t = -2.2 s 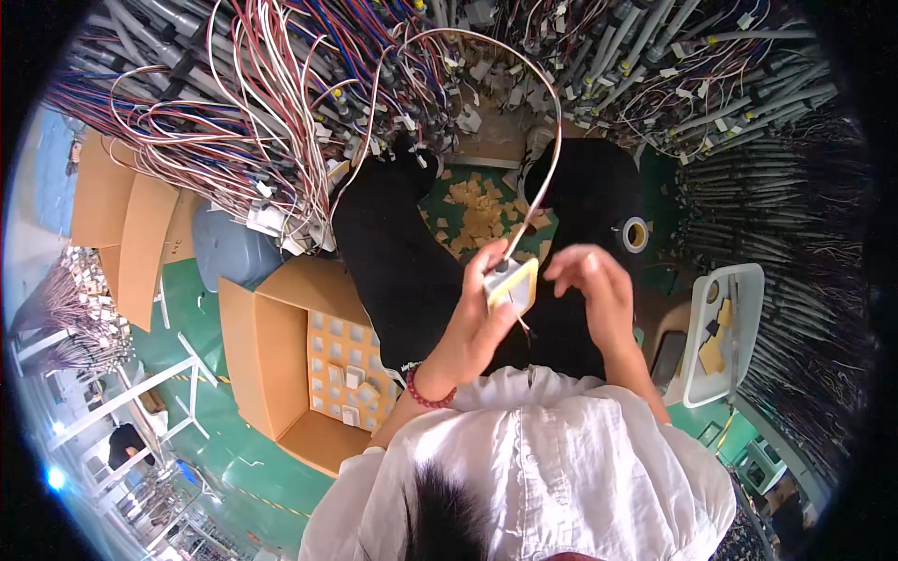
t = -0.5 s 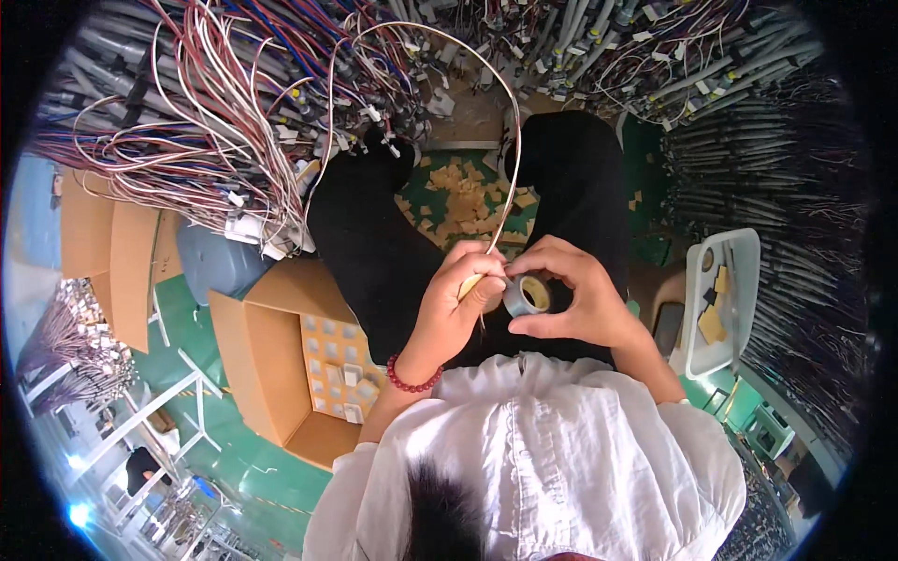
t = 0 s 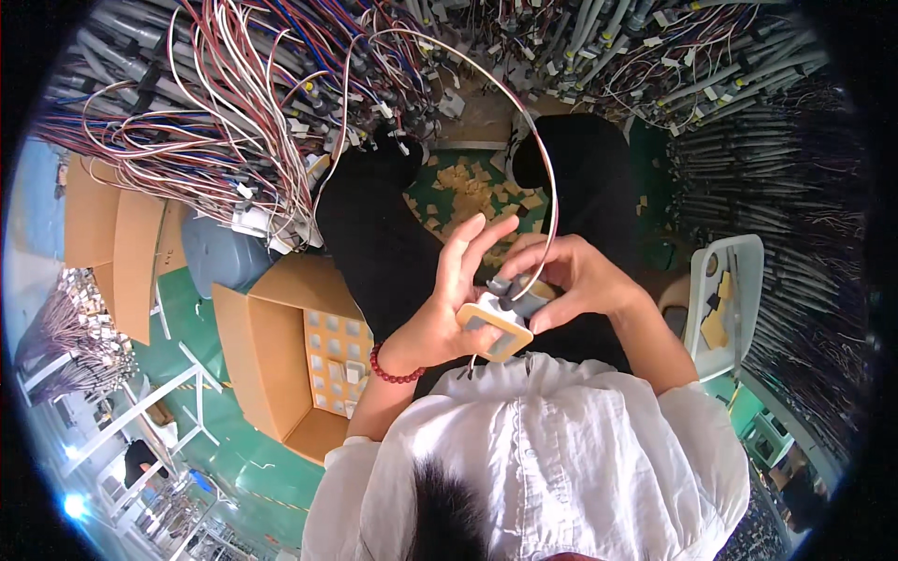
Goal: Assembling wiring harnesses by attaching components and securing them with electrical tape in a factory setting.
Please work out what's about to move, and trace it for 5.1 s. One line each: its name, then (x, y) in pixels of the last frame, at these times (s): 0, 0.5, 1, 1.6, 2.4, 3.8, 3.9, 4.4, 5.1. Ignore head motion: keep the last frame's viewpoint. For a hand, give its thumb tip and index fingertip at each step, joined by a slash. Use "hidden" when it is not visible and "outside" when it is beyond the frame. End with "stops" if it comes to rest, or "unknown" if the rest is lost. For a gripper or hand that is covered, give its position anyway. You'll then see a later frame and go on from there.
white plastic housing with yellow rim: (494, 328) (489, 342) (491, 338) (476, 349) (484, 265) (470, 280) (469, 273) (474, 321) (482, 318)
roll of gray electrical tape: (530, 296) (543, 317) (537, 312) (542, 338) (514, 269) (518, 283) (508, 256) (496, 277) (495, 281)
red, white and black wire strand: (516, 101) (505, 114) (510, 120) (494, 135) (535, 100) (528, 98) (520, 97) (516, 110) (506, 110)
left hand: (507, 334)/(476, 211) (499, 343)/(501, 222) (499, 331)/(495, 314) (477, 338)/(483, 315) (484, 283)/(482, 290) (474, 295)/(464, 307) (472, 287)/(461, 299) (468, 311)/(450, 311) (464, 320)/(456, 326)
right hand: (537, 332)/(506, 278) (551, 360)/(510, 318) (547, 351)/(513, 316) (551, 376)/(514, 322) (548, 229)/(523, 276) (537, 229)/(505, 286) (538, 211)/(491, 275) (526, 323)/(485, 251) (538, 293)/(535, 285)

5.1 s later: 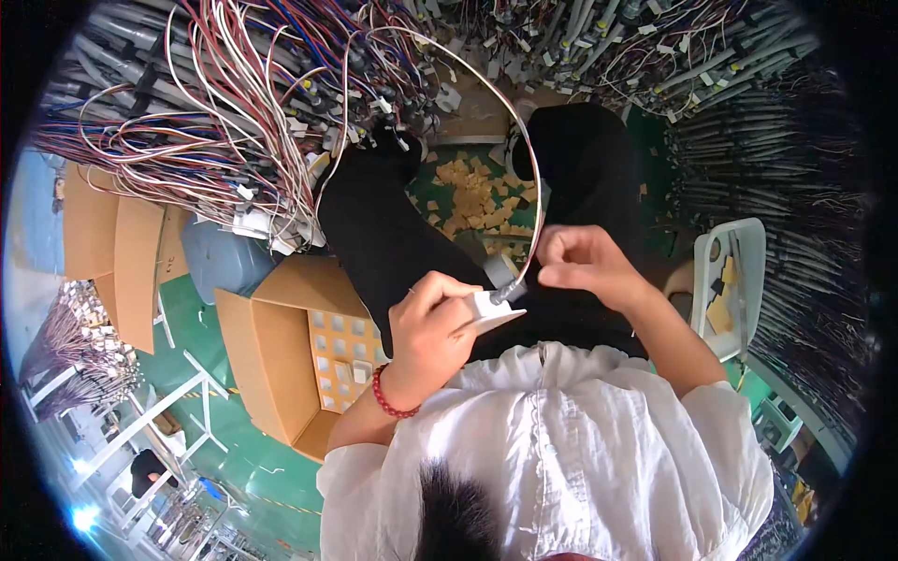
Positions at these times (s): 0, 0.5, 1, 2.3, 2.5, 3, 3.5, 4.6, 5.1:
white plastic housing with yellow rim: (490, 310) (474, 306) (483, 333) (500, 292) (508, 283) hidden hidden hidden hidden
roll of gray electrical tape: (501, 271) (527, 285) (521, 278) hidden hidden (616, 219) hidden hidden hidden
red, white and black wire strand: (502, 101) (495, 89) (496, 111) (504, 98) (468, 116) hidden hidden hidden hidden
red, white and black wire strand: hidden hidden hidden hidden hidden hidden (390, 134) (499, 88) (417, 105)
left hand: (472, 312)/(463, 320) (461, 307)/(453, 314) (485, 321)/(482, 301) (485, 287)/(505, 274) (479, 264)/(493, 255) (409, 173)/(389, 152) (398, 238)/(391, 222) (349, 338)/(346, 336) (373, 349)/(359, 359)
right hand: (544, 281)/(541, 274) (549, 286)/(519, 301) (522, 317)/(491, 287) (534, 286)/(526, 282) (570, 312)/(570, 322) (612, 211)/(615, 197) (586, 233)/(594, 178) (496, 194)/(483, 200) (448, 232)/(450, 220)

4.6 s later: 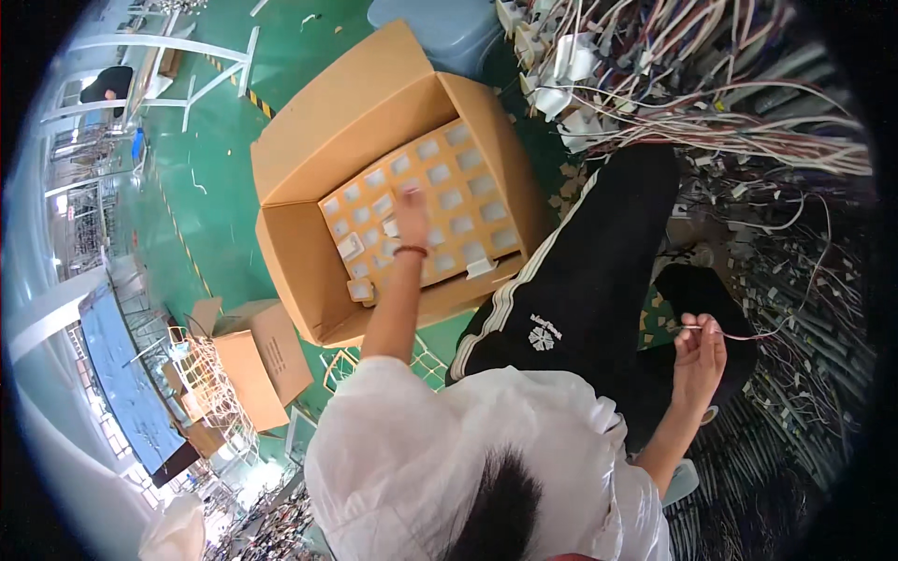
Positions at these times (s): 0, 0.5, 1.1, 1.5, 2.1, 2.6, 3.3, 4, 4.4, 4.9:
white plastic housing with yellow rim: hidden (406, 221) (637, 334) (651, 356) (654, 371) (657, 373) (658, 365) (654, 342) (681, 325) (734, 275)
red, white and black wire strand: (790, 316) (784, 269) (797, 333) (789, 375) (789, 382) (781, 365) (779, 348) (762, 339) (754, 319) (705, 305)
left hand: (419, 195)/(416, 190) (414, 221)/(390, 213) (603, 371)/(655, 296) (651, 364)/(674, 340) (646, 362)/(679, 356) (651, 355)/(681, 356) (658, 355)/(666, 324) (647, 336)/(652, 331) (645, 324)/(644, 320) (652, 345)/(645, 350)
right hand: (713, 326)/(701, 313) (679, 304)/(683, 297) (686, 337)/(703, 330) (697, 379)/(711, 371) (686, 385)/(706, 383) (669, 377)/(678, 373) (679, 354)/(685, 358) (677, 344)/(675, 334) (671, 348)/(699, 310) (676, 347)/(666, 333)

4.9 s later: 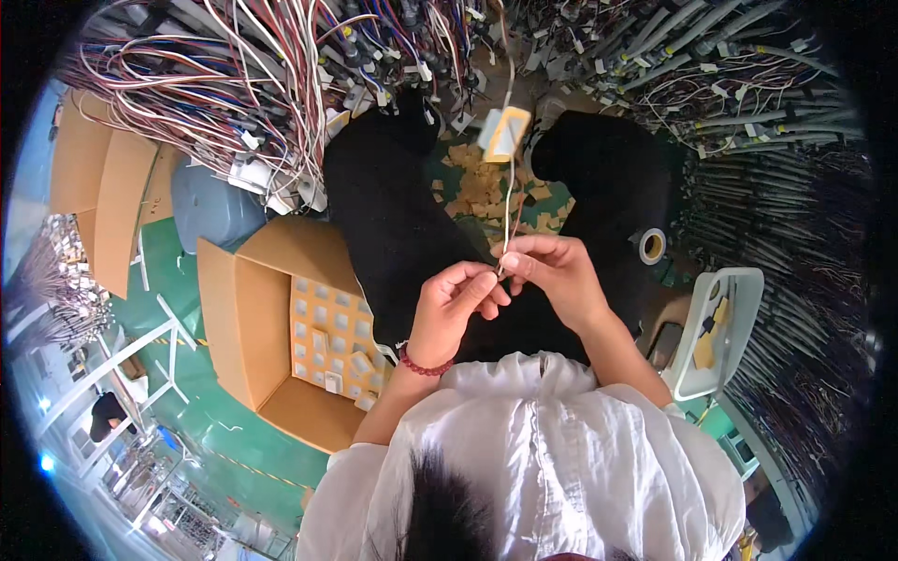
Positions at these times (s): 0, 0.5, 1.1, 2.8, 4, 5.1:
white plastic housing with yellow rim: (504, 135) (515, 139) (536, 145) (484, 170) (563, 175) (529, 151)
red, white and black wire strand: (509, 189) (527, 189) (537, 196) (498, 131) (558, 134) (501, 206)
left hand: (488, 278)/(498, 283) (494, 282)/(499, 287) (426, 251)/(518, 227) (433, 343)/(455, 280) (504, 285)/(504, 282) (489, 249)/(500, 245)
right hand: (512, 256)/(500, 251) (513, 261)/(509, 260) (501, 271)/(504, 268) (486, 273)/(469, 265) (530, 296)/(538, 280) (699, 327)/(706, 327)

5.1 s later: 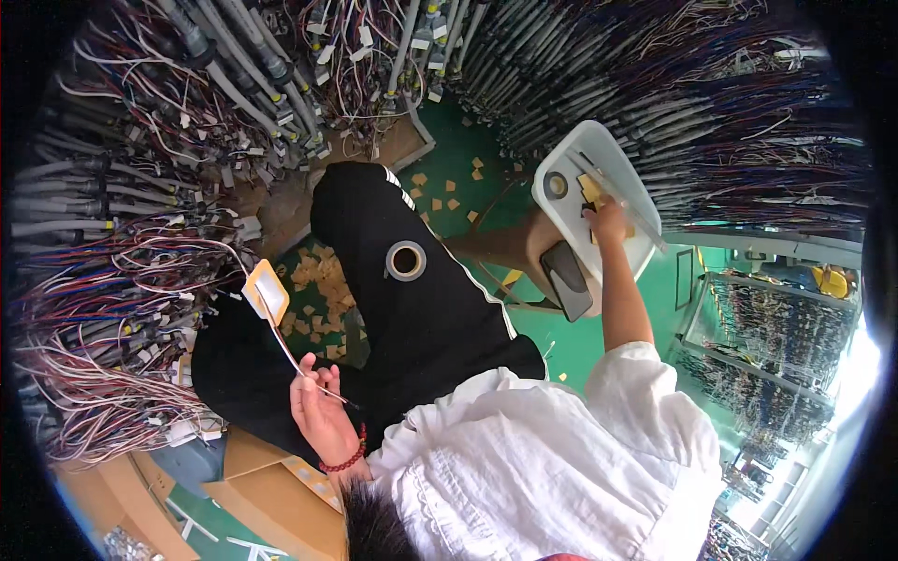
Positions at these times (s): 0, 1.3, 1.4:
white plastic housing with yellow rim: (267, 293) (269, 315) (269, 316)
left hand: (304, 382)/(311, 371) (318, 412)/(321, 407) (319, 412)/(322, 407)
right hand: (591, 213)/(598, 205) (336, 395)/(331, 393) (336, 394)/(331, 392)

